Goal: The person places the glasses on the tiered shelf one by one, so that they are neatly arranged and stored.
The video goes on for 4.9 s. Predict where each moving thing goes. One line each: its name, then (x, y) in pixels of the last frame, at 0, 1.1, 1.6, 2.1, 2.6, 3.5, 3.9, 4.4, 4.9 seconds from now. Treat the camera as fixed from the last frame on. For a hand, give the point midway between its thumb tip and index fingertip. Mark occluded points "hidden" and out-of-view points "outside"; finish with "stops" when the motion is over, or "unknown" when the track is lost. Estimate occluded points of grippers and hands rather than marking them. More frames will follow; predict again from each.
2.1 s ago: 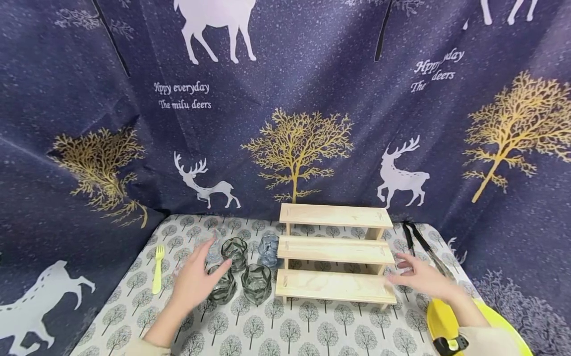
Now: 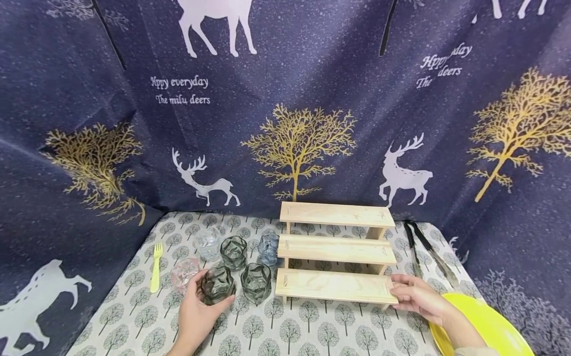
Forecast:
dark green faceted glass: (218, 285) (252, 251) (309, 223) (361, 207) (369, 202) stops
left hand: (219, 284) (254, 250) (314, 222) (363, 204) (371, 198) (336, 203) (297, 216) (248, 239) (204, 255)

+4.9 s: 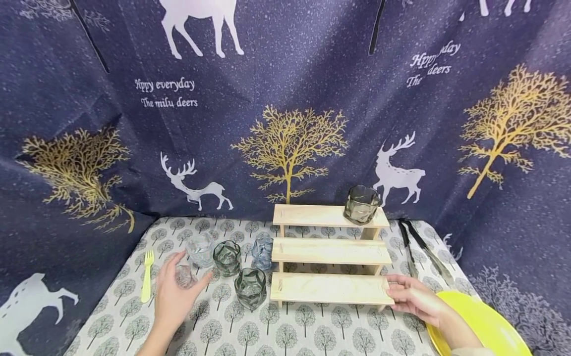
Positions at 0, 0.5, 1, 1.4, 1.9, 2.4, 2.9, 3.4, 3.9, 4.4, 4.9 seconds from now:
pink faceted glass: (184, 277) (179, 280) (179, 283) (178, 282) (179, 283) (178, 275) (196, 263) (231, 236) (272, 210) (301, 203) (308, 202)
left hand: (196, 262) (181, 274) (177, 282) (176, 284) (176, 283) (176, 275) (196, 261) (231, 236) (273, 209) (303, 200) (309, 199)

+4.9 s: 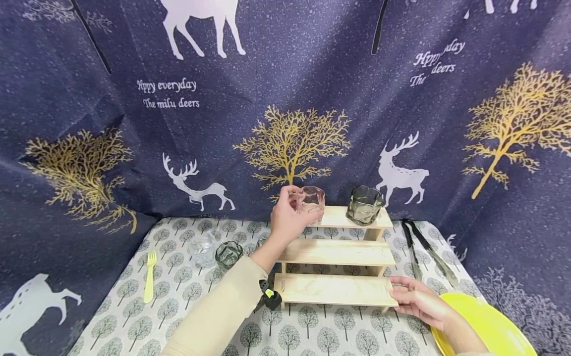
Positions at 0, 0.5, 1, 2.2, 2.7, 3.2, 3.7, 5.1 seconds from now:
dark green faceted glass: (228, 255) (228, 255) (228, 255) (228, 255) (228, 255) (228, 256) (228, 257) (245, 244)
left hand: (311, 199) (308, 196) (287, 201) (227, 247) (227, 253) (227, 256) (227, 259) (246, 247)

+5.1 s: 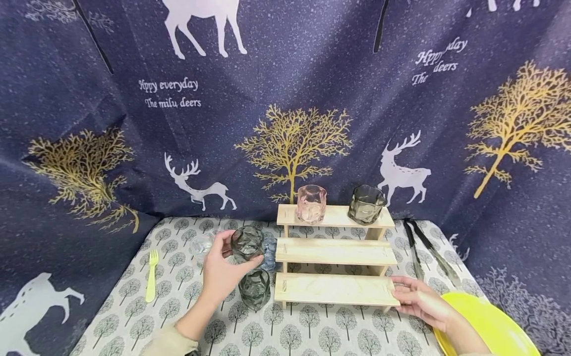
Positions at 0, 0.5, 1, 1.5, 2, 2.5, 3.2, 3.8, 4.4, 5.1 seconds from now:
dark green faceted glass: (247, 243) (290, 243) (339, 242) (365, 242) stops
left hand: (248, 246) (293, 245) (341, 244) (367, 242) (367, 242) (342, 239) (239, 227) (205, 240) (202, 245) (205, 246)

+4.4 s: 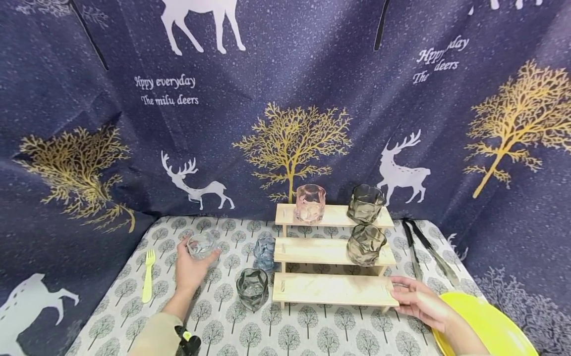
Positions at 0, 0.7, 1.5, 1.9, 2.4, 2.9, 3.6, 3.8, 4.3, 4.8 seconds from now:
clear faceted glass: (203, 245) (204, 245) (225, 238) (251, 240) (284, 241) (306, 242) stops
left hand: (199, 244) (202, 246) (226, 236) (254, 237) (285, 240) (308, 242) (310, 238) (307, 239) (284, 249) (261, 272)

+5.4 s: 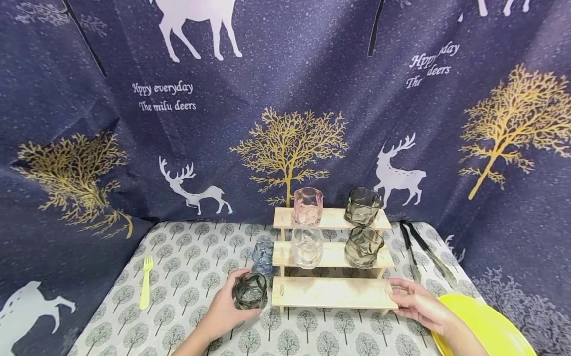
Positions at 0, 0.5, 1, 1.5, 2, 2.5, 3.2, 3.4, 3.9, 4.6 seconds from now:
dark green faceted glass: (251, 291) (251, 291) (250, 288) (274, 293) (318, 291) (356, 293) (367, 289) stops
left hand: (254, 290) (251, 292) (251, 289) (275, 294) (319, 294) (357, 294) (369, 290) (364, 289) (324, 285) (262, 254)

